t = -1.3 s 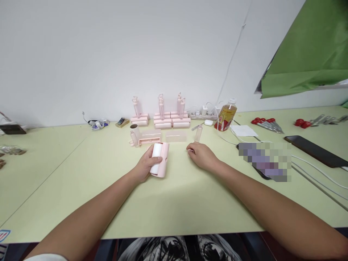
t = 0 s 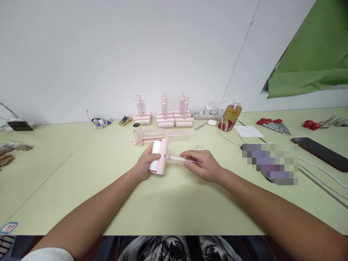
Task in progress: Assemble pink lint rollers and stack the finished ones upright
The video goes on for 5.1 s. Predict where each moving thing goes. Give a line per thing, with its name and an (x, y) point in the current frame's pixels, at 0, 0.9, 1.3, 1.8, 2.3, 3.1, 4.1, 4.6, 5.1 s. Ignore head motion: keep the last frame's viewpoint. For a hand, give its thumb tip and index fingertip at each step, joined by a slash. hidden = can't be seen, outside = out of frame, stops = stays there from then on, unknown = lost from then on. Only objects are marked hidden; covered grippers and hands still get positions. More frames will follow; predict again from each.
pink lint roller head with white roll: (159, 157) (160, 158) (162, 160) (158, 155) (156, 152) (160, 157) (153, 144) (172, 145) (179, 151)
clear roller handle: (181, 159) (180, 162) (181, 165) (181, 155) (176, 150) (181, 158) (165, 159) (162, 154) (167, 158)
pink hanging loop cap: (199, 147) (199, 147) (199, 147) (196, 148) (193, 148) (200, 162) hidden hidden hidden
translucent roller cover: (178, 136) (178, 136) (178, 136) (178, 136) (178, 136) (178, 136) (178, 136) (178, 134) (189, 135)
left hand: (162, 155)/(163, 143) (164, 158)/(164, 146) (166, 160)/(165, 145) (163, 154)/(160, 142) (159, 150)/(156, 140) (165, 155)/(162, 145) (167, 151)/(169, 154) (169, 156)/(165, 159) (171, 161)/(173, 160)
right hand: (185, 162)/(181, 159) (184, 161)/(177, 162) (184, 162)/(176, 164) (196, 142)/(194, 139) (192, 146)/(194, 146) (195, 151)/(190, 154) (174, 184)/(173, 181) (181, 141)/(179, 131) (193, 137)/(188, 129)

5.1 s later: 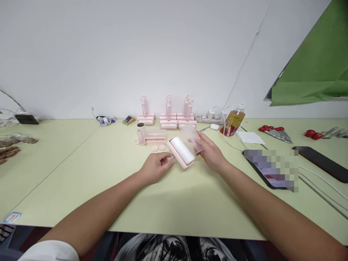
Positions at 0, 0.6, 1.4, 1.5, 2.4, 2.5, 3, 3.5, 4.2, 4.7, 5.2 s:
pink lint roller head with white roll: (181, 153) (181, 153) (193, 149) (194, 148) (150, 121) (150, 123) (149, 125) stops
clear roller handle: (169, 159) (169, 158) (178, 142) (178, 139) (147, 108) (147, 110) (145, 113) stops
pink hanging loop cap: hidden hidden (166, 135) (168, 129) (145, 97) (145, 100) (143, 103) stops
translucent roller cover: (192, 137) (183, 148) (186, 154) (186, 154) hidden hidden hidden hidden hidden hidden hidden
white adhesive roll: (142, 131) (142, 131) (142, 131) (142, 131) (142, 131) (142, 131) (142, 131) (143, 130) (199, 142) (187, 152) (180, 157)
left hand: (173, 162)/(174, 161) (173, 162)/(174, 159) (166, 142)/(166, 135) (169, 136)/(167, 129) (146, 97)/(142, 97) (145, 102)/(141, 101) (143, 105)/(140, 105) (146, 125)/(138, 122) (182, 149)/(177, 148) (164, 148)/(165, 150) (167, 142)/(164, 143)
right hand: (195, 140)/(191, 131) (186, 151)/(183, 140) (191, 142)/(182, 145) (192, 141)/(181, 145) (186, 147)/(183, 149) (186, 148)/(182, 150) (185, 149)/(182, 151) (183, 151)/(182, 151) (192, 143)/(186, 139) (180, 156)/(183, 155) (177, 166)/(177, 162)

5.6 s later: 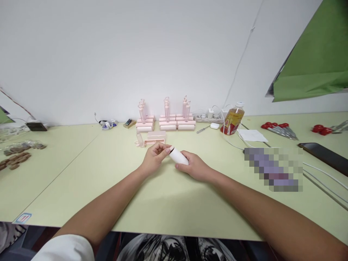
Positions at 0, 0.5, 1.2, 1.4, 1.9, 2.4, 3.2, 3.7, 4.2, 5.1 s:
white adhesive roll: (179, 157) (180, 157) (181, 154) (182, 153) (189, 149) (186, 148) (183, 152) (187, 147) (184, 149) (183, 151)
round pink end cap: hidden hidden hidden (156, 150) (161, 149) (166, 153) (171, 150) (176, 144) (174, 152) (174, 155)
left hand: (172, 149)/(167, 152) (171, 151)/(172, 149) (155, 147)/(156, 142) (157, 151)/(155, 148) (164, 148)/(165, 148) (168, 152)/(169, 143) (171, 155)/(171, 144) (169, 157)/(173, 142) (157, 147)/(157, 141) (160, 147)/(162, 147)
right hand: (176, 166)/(177, 161) (176, 165)/(177, 160) (177, 158)/(179, 157) (178, 155)/(181, 156) (189, 144)/(191, 138) (191, 144)/(193, 142) (188, 148)/(187, 148) (191, 143)/(192, 144) (189, 144)/(193, 144) (189, 145)/(190, 145)

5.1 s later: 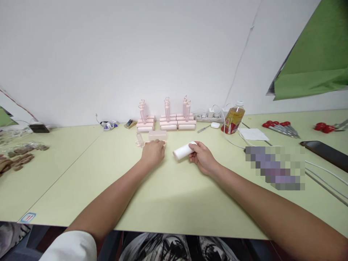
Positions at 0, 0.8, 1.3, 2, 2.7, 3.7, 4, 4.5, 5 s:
white adhesive roll: (184, 151) (182, 154) (180, 159) (183, 165) (185, 170) (184, 173) (184, 174) (183, 171) (191, 153)
pink roller frame: (156, 143) (167, 154) (174, 159) (177, 170) (180, 175) (178, 177) (178, 177) (177, 175) (186, 157)
left hand: (161, 148)/(163, 147) (169, 146)/(170, 146) (173, 147)/(177, 147) (177, 153)/(181, 154) (177, 155)/(178, 160) (179, 168)/(180, 159) (179, 168)/(179, 159) (178, 164)/(176, 155) (145, 138)/(135, 131)
right hand: (189, 145)/(191, 145) (186, 144)/(188, 147) (178, 153)/(181, 149) (176, 166)/(178, 154) (181, 172)/(175, 158) (182, 180)/(175, 147) (182, 181)/(176, 146) (180, 178)/(176, 145) (188, 153)/(190, 140)

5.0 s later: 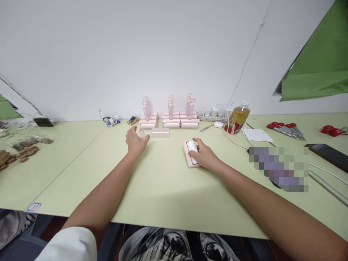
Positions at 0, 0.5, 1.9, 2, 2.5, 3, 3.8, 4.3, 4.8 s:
white adhesive roll: (192, 152) (193, 151) (190, 147) (190, 147) (190, 147) (194, 153) (202, 136) (201, 137) (199, 138)
pink roller frame: (188, 155) (189, 156) (185, 148) (185, 148) (185, 148) (190, 157) (196, 138) (195, 139) (192, 141)
clear roller handle: (142, 135) (155, 136) (186, 161) (186, 161) (182, 154) (179, 148) (177, 142) (177, 144) (176, 145)
left hand: (148, 135)/(137, 128) (159, 144)/(156, 147) (171, 141)/(171, 158) (170, 141)/(170, 158) (173, 144)/(173, 154) (173, 151)/(174, 149) (170, 148)/(171, 142) (172, 149)/(173, 143) (171, 150)/(174, 144)
right hand: (190, 152)/(193, 139) (190, 147)/(190, 137) (183, 165)/(179, 160) (183, 166)/(180, 161) (183, 160)/(180, 153) (194, 140)/(192, 138) (200, 139)/(196, 133) (199, 141)/(197, 132) (195, 143)/(196, 132)

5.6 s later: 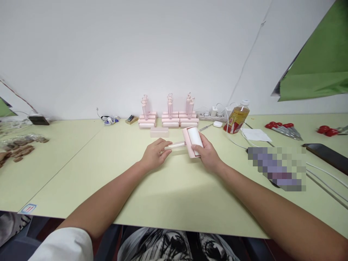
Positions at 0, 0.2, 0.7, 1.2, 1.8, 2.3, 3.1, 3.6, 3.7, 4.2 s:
white adhesive roll: (196, 141) (191, 124) (185, 130) (177, 138) (174, 141) (175, 142) (176, 140) hidden hidden hidden
pink roller frame: (189, 143) (189, 131) (187, 136) (180, 144) (178, 147) (178, 146) (180, 144) (183, 144) (183, 145) (163, 144)
clear roller handle: (174, 146) (176, 141) (192, 155) (190, 159) (189, 159) (190, 159) (191, 158) (186, 158) (185, 154) (158, 133)
pink hanging loop cap: hidden (165, 149) (198, 170) (200, 173) (201, 173) (203, 172) (202, 171) (195, 168) (190, 159) (155, 128)
translucent roller cover: (159, 132) (159, 132) (159, 132) (162, 137) (167, 135) (170, 137) (175, 138) (170, 139) (169, 139) (165, 139)
left hand: (170, 150)/(172, 145) (174, 149)/(173, 143) (162, 142)/(160, 131) (162, 144)/(158, 132) (164, 139)/(164, 134) (166, 142)/(167, 135) (171, 144)/(170, 135) (180, 159)/(187, 151) (181, 159)/(186, 152) (161, 134)/(160, 133)
right hand: (194, 142)/(191, 132) (205, 136)/(188, 137) (185, 149)/(183, 149) (182, 155)/(180, 155) (180, 158)/(180, 159) (182, 156)/(180, 158) (182, 152)/(180, 155) (184, 149)/(185, 164) (186, 148)/(184, 165) (178, 158)/(173, 161)

